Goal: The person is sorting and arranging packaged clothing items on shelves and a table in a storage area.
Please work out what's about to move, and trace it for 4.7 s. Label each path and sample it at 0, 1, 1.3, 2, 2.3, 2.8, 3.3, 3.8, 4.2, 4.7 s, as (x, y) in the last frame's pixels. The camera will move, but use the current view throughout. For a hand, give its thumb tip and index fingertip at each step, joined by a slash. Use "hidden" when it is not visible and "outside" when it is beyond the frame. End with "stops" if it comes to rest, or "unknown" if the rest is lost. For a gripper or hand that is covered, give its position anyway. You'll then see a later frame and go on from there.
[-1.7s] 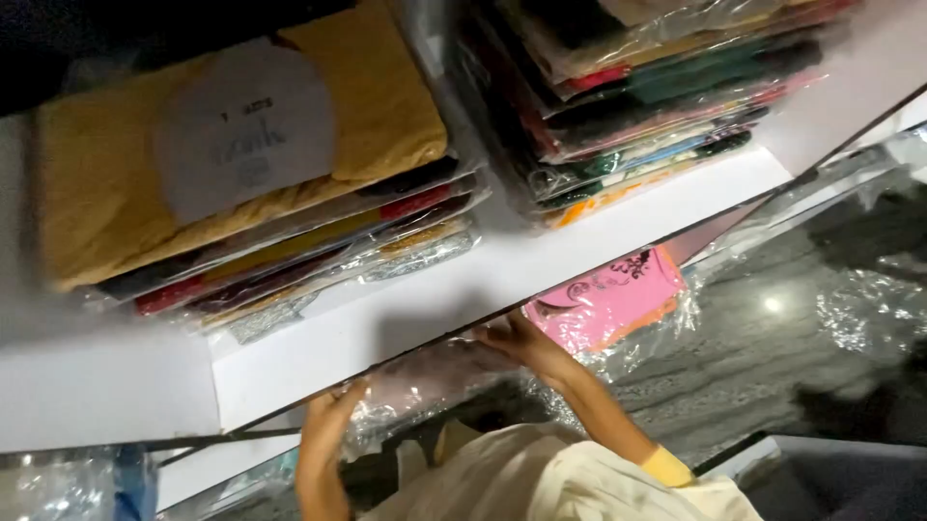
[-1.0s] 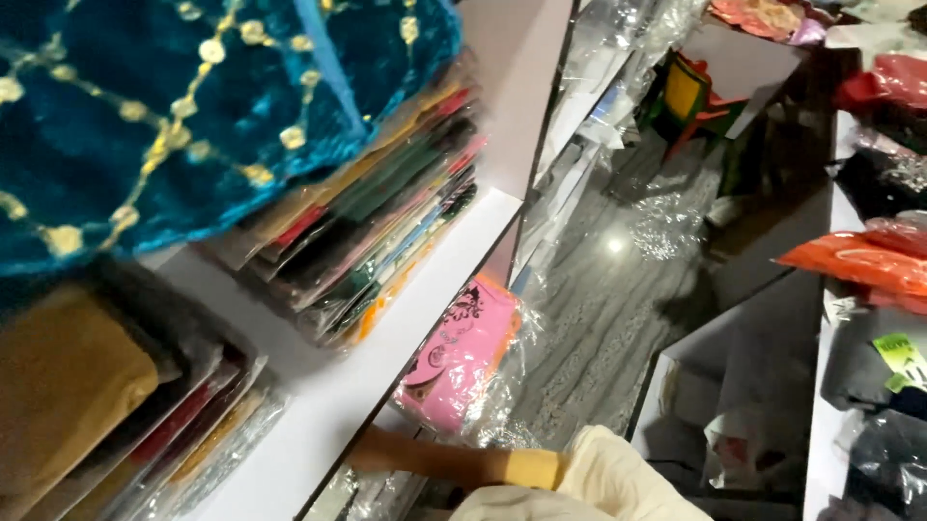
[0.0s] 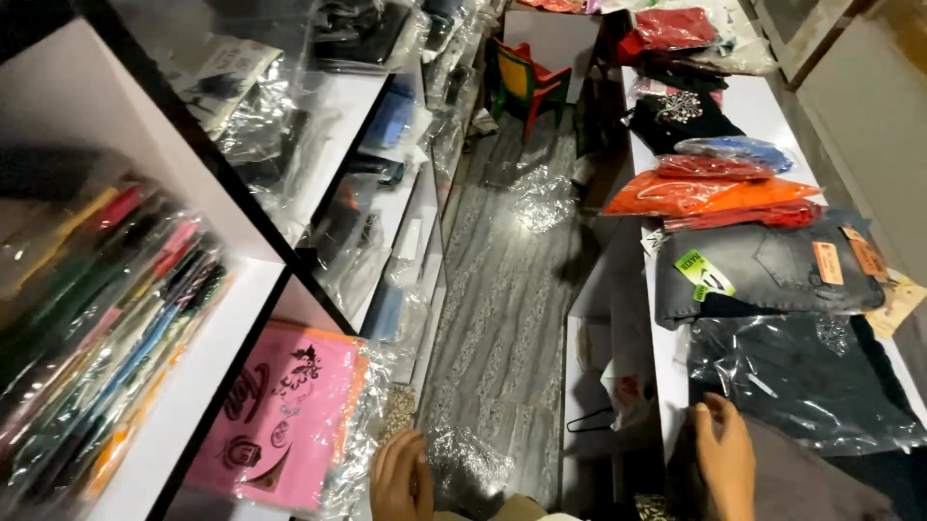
folded brown garment: (782, 480) (782, 489) (817, 487) outside outside outside outside outside outside outside
dark green garment in clear plastic bag: (794, 379) (794, 379) (794, 379) (794, 379) (794, 379) (794, 379) (794, 379) (784, 423) (787, 445) (768, 492)
left hand: (420, 455)/(420, 441) (471, 434)/(474, 422) (476, 434)/(479, 423) (580, 495)/(589, 498) (577, 465)/(591, 477) (570, 462)/(582, 471) (664, 512)/(661, 484) (696, 418)/(676, 400) (717, 432)/(707, 414) (616, 475)/(618, 493)
right hand: (702, 408)/(703, 398) (728, 473)/(742, 438) (827, 507)/(853, 479) outside/(699, 484) (591, 509)/(625, 472) outside outside outside outside outside

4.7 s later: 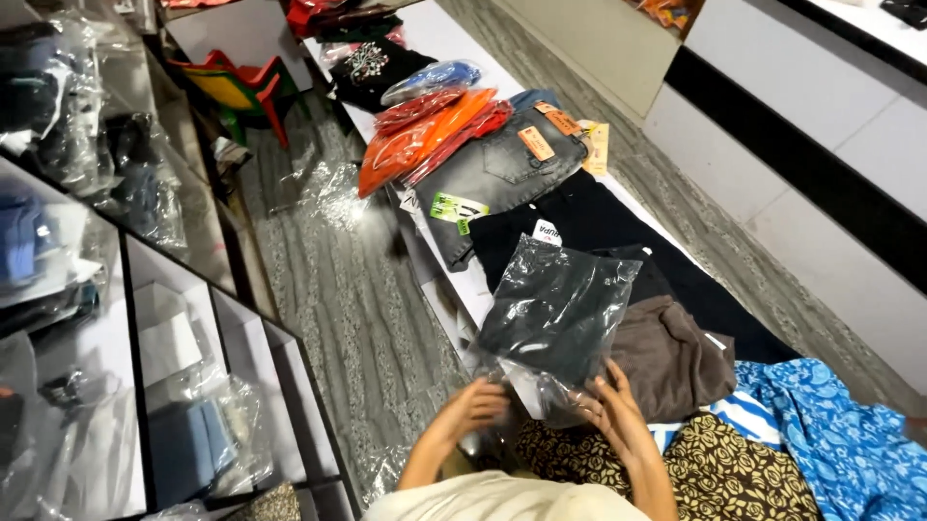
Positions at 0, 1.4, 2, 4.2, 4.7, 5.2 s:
dark green garment in clear plastic bag: (553, 316) (551, 305) (629, 359) (702, 493) (699, 501) (708, 505)
left hand: (483, 378)/(499, 386) (476, 327)/(472, 324) (496, 398)/(511, 391) (580, 433)/(596, 422) (581, 433)/(594, 430) (591, 436)/(601, 433)
right hand: (601, 376)/(610, 362) (642, 364)/(648, 340) (679, 489)/(691, 481) unknown

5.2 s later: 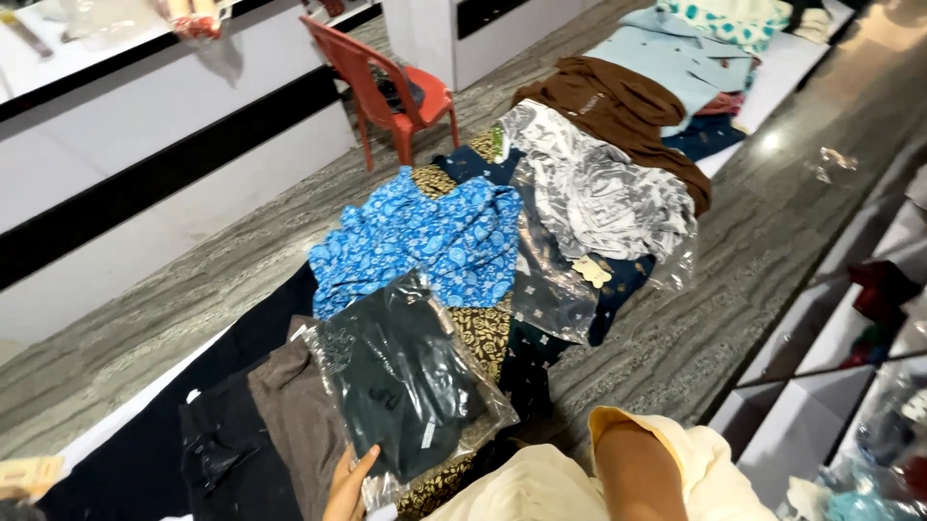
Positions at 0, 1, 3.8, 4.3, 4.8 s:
right hand: outside (540, 403)/(517, 431) (517, 412)/(507, 394) (506, 448)/(495, 421) (498, 417)/(488, 411)

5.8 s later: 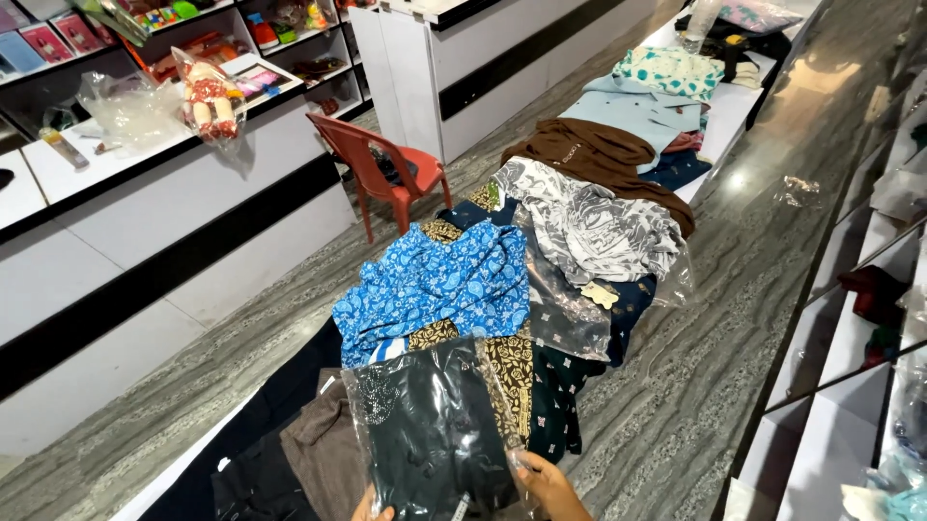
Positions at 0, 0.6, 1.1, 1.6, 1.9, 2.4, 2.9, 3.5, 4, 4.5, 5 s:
dark green garment in clear plastic bag: (435, 431) (446, 429) (510, 475) (528, 511) outside outside outside outside outside outside outside
left hand: (393, 497)/(389, 459) (409, 483)/(397, 447) (447, 502)/(456, 467) outside/(466, 485) outside/(476, 489) outside/(491, 494) outside/(507, 483) outside/(504, 464) outside/(506, 475) stops
right hand: (521, 464)/(510, 454) (531, 476)/(518, 462) outside outside outside outside outside outside outside outside outside

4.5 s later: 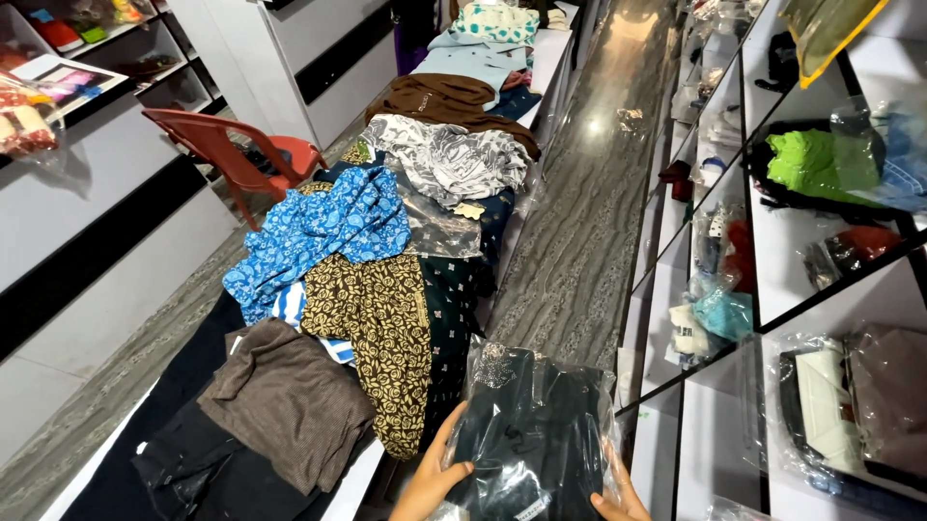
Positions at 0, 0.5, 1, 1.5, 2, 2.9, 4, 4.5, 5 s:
dark green garment in clear plastic bag: (537, 437) (538, 433) (543, 423) (552, 411) (554, 409) (550, 394) (569, 395) (566, 390) (615, 451)
left hand: (472, 472)/(467, 405) (470, 470)/(467, 404) (475, 465)/(472, 399) (476, 456)/(477, 389) (473, 461)/(475, 393) (474, 432)/(475, 365) (489, 429)/(492, 368) (485, 425)/(490, 363) (531, 448)/(550, 386)
right hand: (594, 492)/(605, 443) (591, 486)/(602, 440) (599, 483)/(611, 438) (618, 454)/(616, 432) (606, 456)/(610, 422) (610, 464)/(622, 418) unknown

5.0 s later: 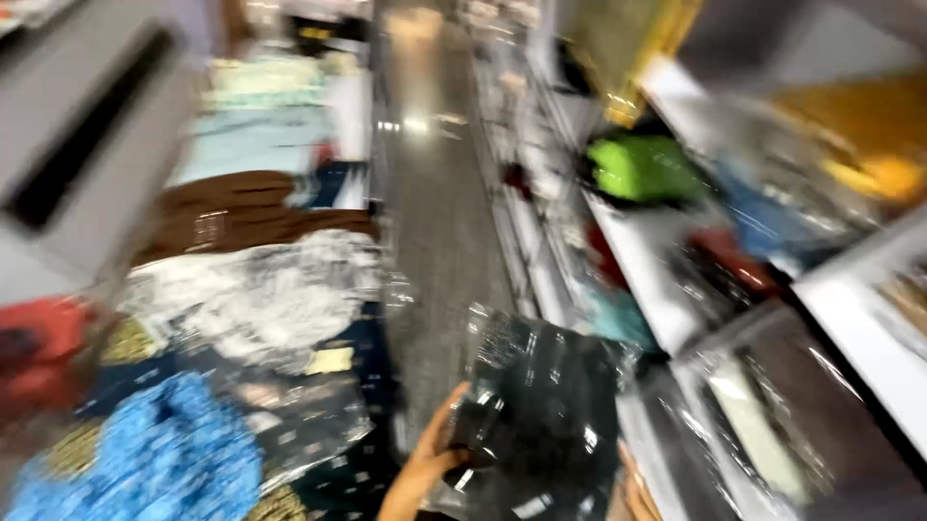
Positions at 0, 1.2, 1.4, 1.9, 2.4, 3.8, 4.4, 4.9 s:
dark green garment in clear plastic bag: (539, 417) outside outside outside (839, 513) (634, 430) (691, 420) (730, 412)
left hand: (466, 457)/(462, 391) outside/(645, 505) outside outside (762, 457)/(801, 408) (573, 405)/(606, 376) (631, 379)/(674, 349) (704, 368)/(728, 336)
right hand: (625, 496)/(610, 468) outside outside outside outside (831, 435)/(777, 410) (871, 424)/(840, 400) (896, 450)/(883, 420)

